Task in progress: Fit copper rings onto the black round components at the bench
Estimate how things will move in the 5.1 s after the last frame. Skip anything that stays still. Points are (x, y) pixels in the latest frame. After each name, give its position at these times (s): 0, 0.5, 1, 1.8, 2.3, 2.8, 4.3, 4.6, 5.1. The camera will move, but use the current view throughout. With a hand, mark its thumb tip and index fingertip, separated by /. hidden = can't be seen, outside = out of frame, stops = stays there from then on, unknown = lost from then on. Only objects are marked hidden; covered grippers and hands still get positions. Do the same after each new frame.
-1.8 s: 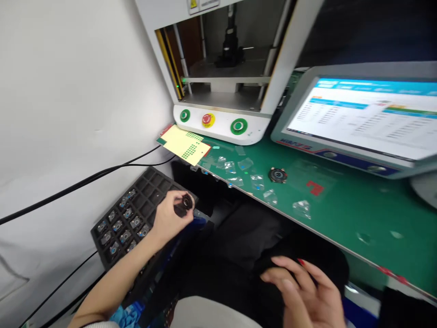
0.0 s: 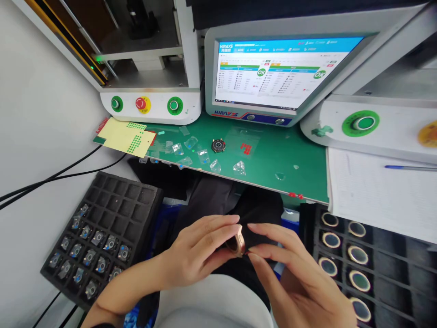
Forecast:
copper-rimmed black watch case: (237, 241) (241, 246) (245, 260) (226, 237) (230, 243) (237, 251) (256, 254) (261, 264) (249, 261)
left hand: (232, 253)/(245, 227) (235, 254)/(246, 229) (238, 270)/(252, 236) (236, 220)/(233, 236) (240, 234)/(240, 245) (248, 249)/(249, 260) (260, 229)/(266, 254) (266, 233)/(272, 268) (264, 233)/(267, 262)
right hand: (254, 255)/(250, 258) (253, 254)/(251, 257) (245, 259)/(258, 259) (265, 245)/(264, 243) (247, 241)/(246, 237) (250, 245)/(242, 239) (258, 267)/(294, 242) (256, 270)/(321, 249) (249, 274)/(295, 246)

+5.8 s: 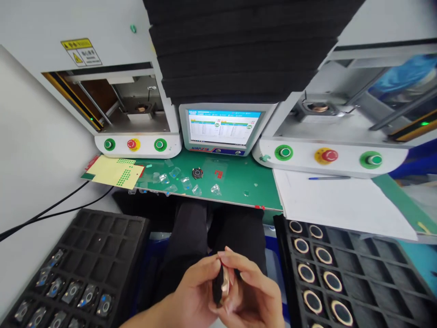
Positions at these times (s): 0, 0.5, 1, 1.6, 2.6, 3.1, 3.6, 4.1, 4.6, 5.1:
copper-rimmed black watch case: (221, 283) (243, 253) (234, 205) (229, 176) (227, 173) stops
copper-rimmed black watch case: (197, 172) (197, 172) (196, 166) (209, 170) (207, 171) (207, 171) (207, 171) (207, 171) (203, 163) (138, 115)
copper-rimmed black watch case: (141, 108) (141, 108) (141, 108) (141, 108) hidden hidden (149, 140) (167, 155) (183, 168) (183, 168)
copper-rimmed black watch case: (318, 108) (318, 108) (318, 108) hidden hidden hidden hidden (252, 176) stops
left hand: (220, 257)/(224, 293) (207, 197)/(207, 198) (201, 167)/(199, 163) (215, 166)/(213, 167) unknown
right hand: (220, 300)/(242, 279) (241, 261)/(261, 249) unknown

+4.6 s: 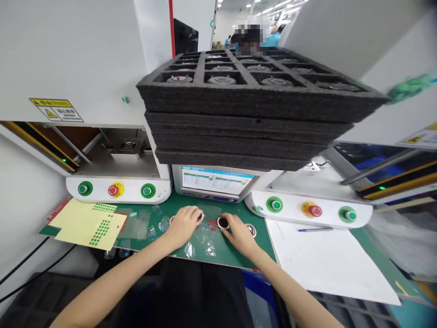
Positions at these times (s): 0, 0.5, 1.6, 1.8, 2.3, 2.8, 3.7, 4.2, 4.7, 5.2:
copper-rimmed black watch case: (223, 222) (225, 226) (320, 161) hidden hidden hidden (308, 162) (308, 162) hidden hidden
copper-rimmed black watch case: (199, 216) (127, 154) hidden hidden hidden hidden (132, 149) (132, 149) hidden hidden
copper-rimmed black watch case: (173, 220) (173, 220) (173, 220) (173, 220) (173, 220) (173, 220) (179, 227) (225, 286) outside (221, 319)
left hand: (196, 219)/(200, 216) (126, 153)/(127, 148) unknown
right hand: (219, 226)/(220, 219) (218, 225)/(222, 222) (308, 157)/(312, 153) (298, 152)/(301, 147) unknown

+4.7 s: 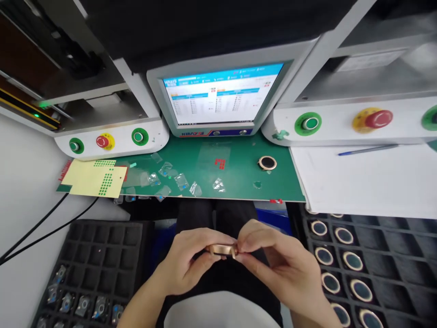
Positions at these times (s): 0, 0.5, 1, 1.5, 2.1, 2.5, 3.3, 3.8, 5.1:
copper-rimmed black watch case: (223, 250) (220, 243) (170, 204) (189, 210) (203, 221) (217, 234) (233, 243) (296, 247) outside
clear protective film: (218, 185) (218, 185) (218, 185) (216, 188) (218, 233) (226, 248) (238, 252) hidden hidden
left hand: (220, 256)/(238, 245) (217, 246)/(233, 232) (167, 202)/(173, 195) (190, 202)/(191, 207) (206, 217)/(211, 217) (206, 227)/(224, 229) (241, 246)/(245, 245) (274, 250)/(259, 222) (252, 236)/(262, 237)
right hand: (236, 255)/(242, 257) (236, 246)/(242, 242) (239, 208)/(237, 208) (220, 181)/(218, 174) (226, 222)/(240, 218) (238, 240)/(257, 241) (242, 237)/(257, 229) (300, 242)/(316, 230) (346, 215)/(373, 214)

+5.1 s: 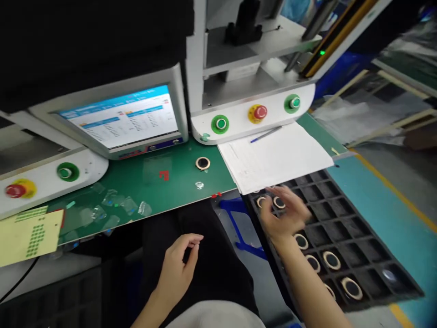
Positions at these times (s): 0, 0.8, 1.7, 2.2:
copper-rimmed black watch case: (203, 163) (164, 254) (164, 275) (168, 274)
left hand: (196, 242)/(205, 240) (126, 276)/(156, 257) (151, 288)/(157, 274) (155, 288)/(161, 272)
right hand: (262, 194)/(276, 188) (142, 276)/(154, 237) (168, 277)/(150, 280) (174, 278)/(158, 279)

